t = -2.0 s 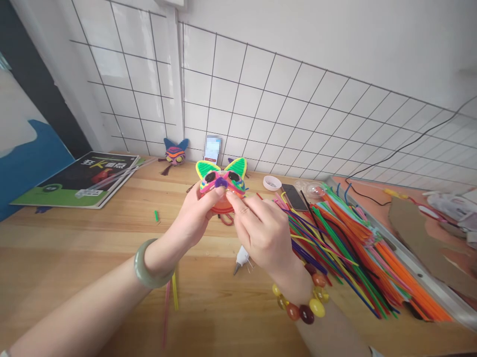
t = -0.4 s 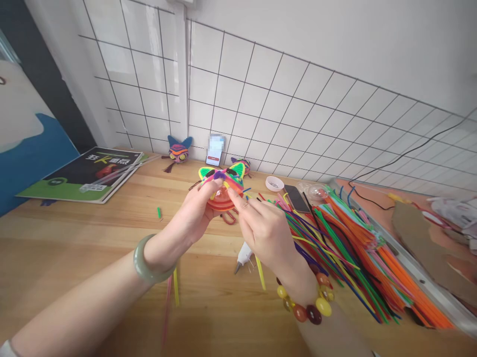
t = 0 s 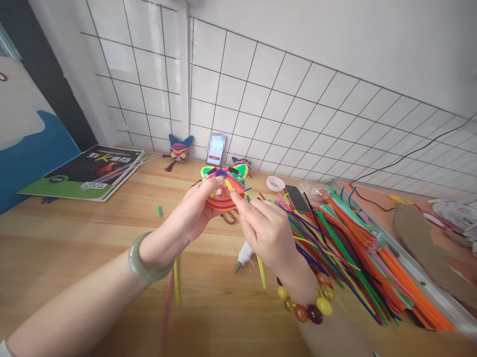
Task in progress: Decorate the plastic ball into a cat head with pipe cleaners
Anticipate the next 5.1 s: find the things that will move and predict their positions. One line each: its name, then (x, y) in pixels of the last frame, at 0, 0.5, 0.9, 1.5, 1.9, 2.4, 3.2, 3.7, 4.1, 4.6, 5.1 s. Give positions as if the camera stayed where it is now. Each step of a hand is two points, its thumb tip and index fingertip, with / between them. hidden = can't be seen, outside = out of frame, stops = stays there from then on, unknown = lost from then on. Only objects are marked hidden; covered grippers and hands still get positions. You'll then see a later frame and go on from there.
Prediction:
long yellow pipe cleaner: (259, 261) (262, 263) (266, 263) (268, 264) stops
left hand: (227, 179)/(235, 183) (226, 176)/(236, 184) (226, 175)/(238, 184) (228, 174)/(239, 184) (227, 174)/(239, 185) (222, 169)/(243, 187) (225, 172)/(238, 185) stops

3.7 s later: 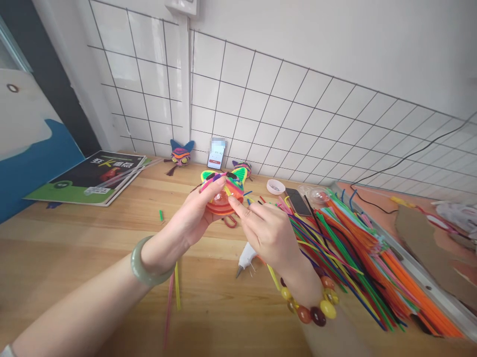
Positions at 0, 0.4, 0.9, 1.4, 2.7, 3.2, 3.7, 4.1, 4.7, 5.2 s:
long yellow pipe cleaner: (270, 268) (270, 268) (270, 268) (270, 268) (273, 269) (274, 270) (274, 268) (275, 263) (281, 265) (282, 267)
left hand: (226, 179)/(233, 194) (227, 179)/(236, 189) (226, 178)/(238, 188) (226, 178)/(237, 189) (227, 179)/(237, 189) (226, 178)/(238, 190) (211, 168)/(239, 189) (202, 164)/(242, 192) (230, 181)/(242, 190) (230, 182)/(237, 190)

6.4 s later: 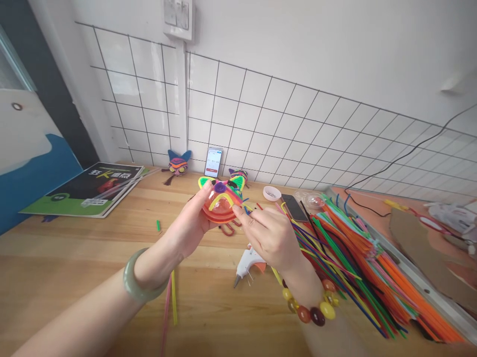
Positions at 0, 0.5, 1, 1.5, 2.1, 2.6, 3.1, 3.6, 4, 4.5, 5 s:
pipe cleaner cat head ball: (221, 199) (220, 199) (220, 198) (219, 192) (218, 191) (218, 192) (217, 194) (217, 195) (217, 194) stops
long yellow pipe cleaner: (274, 271) (274, 274) (275, 273) (279, 272) (279, 274) (279, 274) (279, 275) (279, 275) (278, 274) (227, 207) (228, 207)
left hand: (212, 180)/(232, 190) (225, 189)/(233, 196) (213, 182)/(230, 188) (234, 205)/(232, 190) (232, 201)/(226, 185) (232, 200)/(226, 190) (227, 198)/(227, 189) (227, 197)/(232, 193) (227, 197)/(231, 194) (228, 197)/(220, 185) (228, 198)/(220, 187)

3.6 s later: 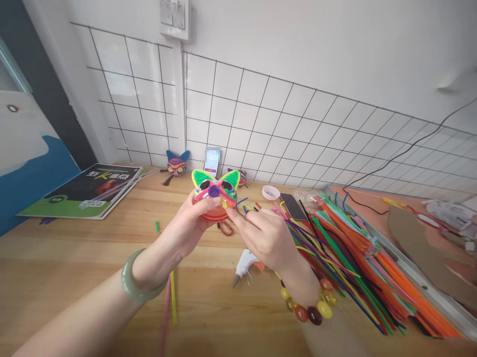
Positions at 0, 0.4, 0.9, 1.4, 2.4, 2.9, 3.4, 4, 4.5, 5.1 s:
long yellow pipe cleaner: (277, 275) (276, 273) (225, 207) (225, 207) (226, 205) (224, 203) stops
left hand: (224, 197)/(229, 193) (224, 197)/(229, 194) (225, 198)/(218, 185) (225, 199)/(217, 187) (226, 197)/(223, 186) (222, 194)/(226, 192) stops

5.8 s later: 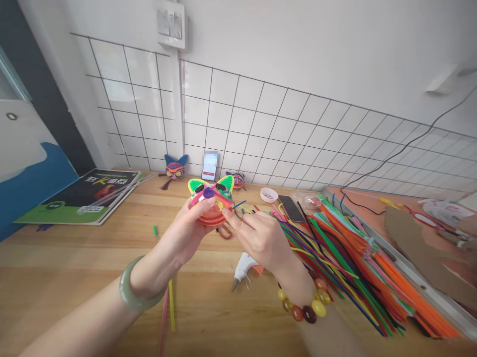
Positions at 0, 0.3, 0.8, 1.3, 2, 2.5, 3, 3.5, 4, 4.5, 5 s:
long yellow pipe cleaner: (221, 206) (220, 207) (221, 206) (220, 206) (220, 206) (220, 206) (220, 206) (221, 206) (276, 273) (276, 274) (221, 201)
left hand: (218, 196)/(223, 195) (218, 197)/(222, 196) (219, 197)/(219, 193) (218, 198)/(221, 193) (218, 197)/(221, 194) (217, 197)/(221, 196) (217, 197)/(220, 195) (221, 196)/(228, 202) (204, 184)/(227, 192) (196, 181)/(224, 188) (209, 187)/(221, 189)

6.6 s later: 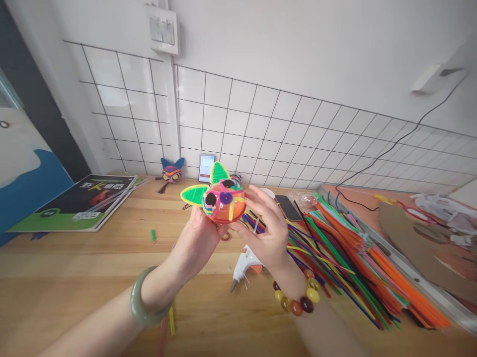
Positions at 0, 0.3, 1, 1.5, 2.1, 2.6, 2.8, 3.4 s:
pipe cleaner cat head ball: (222, 199) (229, 202) (250, 191) (282, 180) (250, 191) (262, 185) (256, 188) (241, 196)
long yellow pipe cleaner: (255, 226) (257, 227) (251, 242) (262, 234) (245, 245) (252, 245) (249, 247) (234, 252)
left hand: (204, 205)/(224, 185) (210, 219)/(226, 188) (208, 205)/(204, 202) (158, 186)/(162, 183) (234, 221)/(230, 220) (163, 192)/(168, 195) (181, 192)/(176, 192) (207, 201)/(204, 214)
right hand: (231, 223)/(243, 199) (224, 226)/(248, 202) (258, 203)/(266, 190) (298, 183)/(288, 183) (260, 196)/(259, 193) (279, 186)/(268, 185) (274, 188)/(262, 186) (257, 194)/(246, 193)

